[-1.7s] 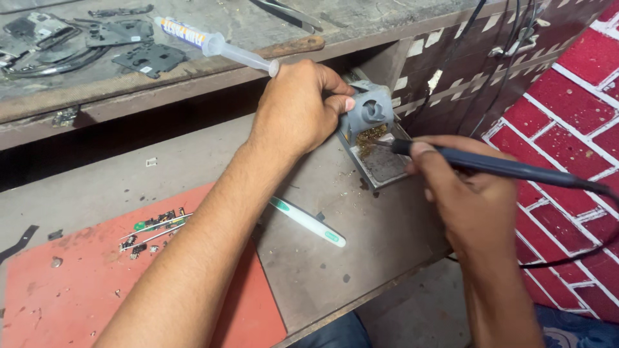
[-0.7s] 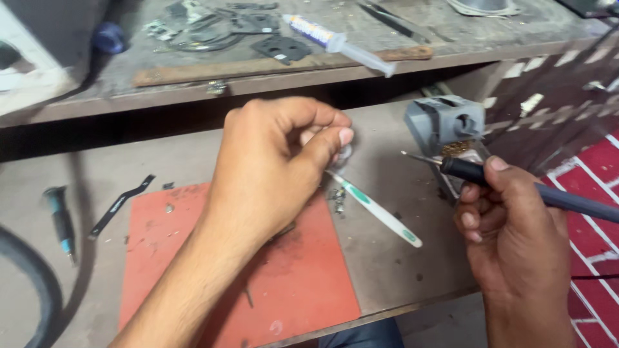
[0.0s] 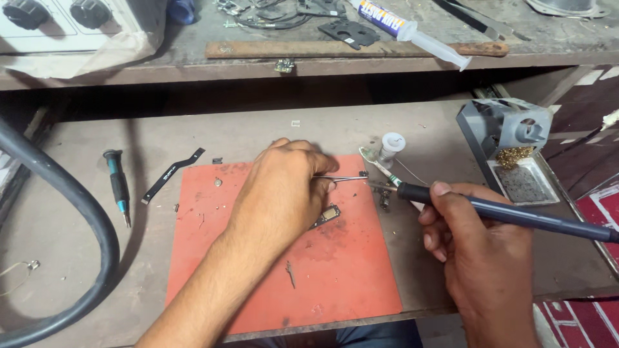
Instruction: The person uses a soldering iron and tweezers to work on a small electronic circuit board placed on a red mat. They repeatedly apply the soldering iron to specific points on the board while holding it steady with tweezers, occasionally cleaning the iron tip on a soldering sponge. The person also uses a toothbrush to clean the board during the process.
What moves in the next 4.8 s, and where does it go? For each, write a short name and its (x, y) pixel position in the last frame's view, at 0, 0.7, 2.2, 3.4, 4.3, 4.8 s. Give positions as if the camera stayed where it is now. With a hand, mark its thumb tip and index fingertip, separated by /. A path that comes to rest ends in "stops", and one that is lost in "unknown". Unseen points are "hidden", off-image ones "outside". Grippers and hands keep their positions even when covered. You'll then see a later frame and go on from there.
dark blue soldering iron: (498, 211) (482, 229) (442, 262) stops
metal tweezers: (327, 179) (319, 156) (278, 207) stops
left hand: (322, 184)/(330, 170) (307, 171)/(307, 170) (296, 224)/(293, 213) (293, 226)/(293, 218) stops
right hand: (443, 191)/(433, 196) (433, 212)/(419, 202) (381, 259)/(384, 242) (378, 255)/(382, 239) (379, 255)/(384, 238) (379, 255)/(379, 238)

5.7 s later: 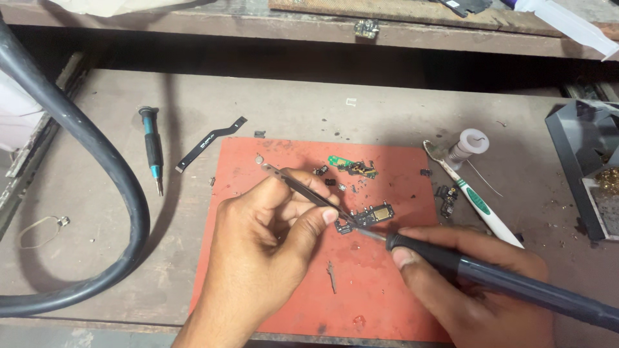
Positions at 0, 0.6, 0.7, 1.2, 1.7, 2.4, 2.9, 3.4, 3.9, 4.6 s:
metal tweezers: (309, 194) (310, 193) (310, 193) (310, 192) (309, 192) (306, 191) (285, 194) stops
left hand: (326, 214)/(327, 201) (327, 214)/(330, 202) (327, 214)/(330, 202) (327, 213)/(331, 201) (326, 213)/(329, 201) (324, 209)/(325, 200) (302, 212)/(300, 204) (301, 210)/(301, 204) (304, 212)/(302, 203) (306, 213)/(304, 207)
right hand: (406, 262)/(411, 243) (405, 264)/(407, 243) (404, 263)/(407, 242) (402, 263)/(407, 243) (404, 261)/(408, 240) (404, 260)/(407, 242) (402, 259)/(406, 240) (403, 259)/(407, 240) (397, 254)/(395, 234) (391, 253)/(391, 230)

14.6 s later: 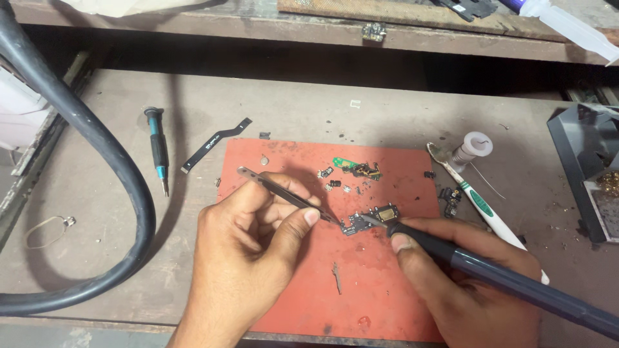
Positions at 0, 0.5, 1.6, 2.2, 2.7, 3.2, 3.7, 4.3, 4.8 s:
right hand: (403, 244)/(406, 225) (403, 244)/(404, 223) (403, 254)/(403, 239) (402, 258)/(407, 245) (401, 258)/(405, 245) (399, 260)/(403, 245) (405, 255)/(404, 241) (403, 256)/(405, 243) (397, 260)/(400, 245)

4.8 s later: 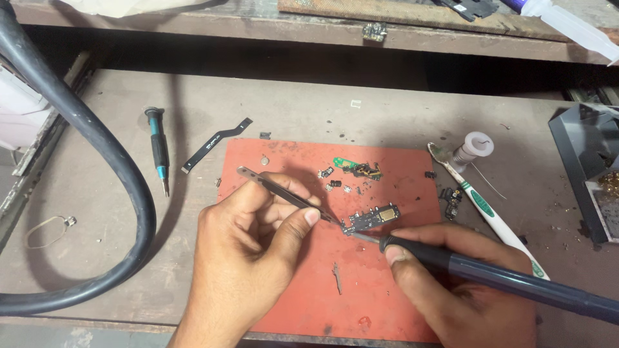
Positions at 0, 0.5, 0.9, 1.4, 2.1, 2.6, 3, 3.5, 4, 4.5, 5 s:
right hand: (398, 260)/(401, 245) (406, 255)/(403, 241) (398, 257)/(402, 244) (404, 253)/(402, 241) (400, 255)/(404, 241) (412, 251)/(410, 239) (406, 256)/(409, 244) stops

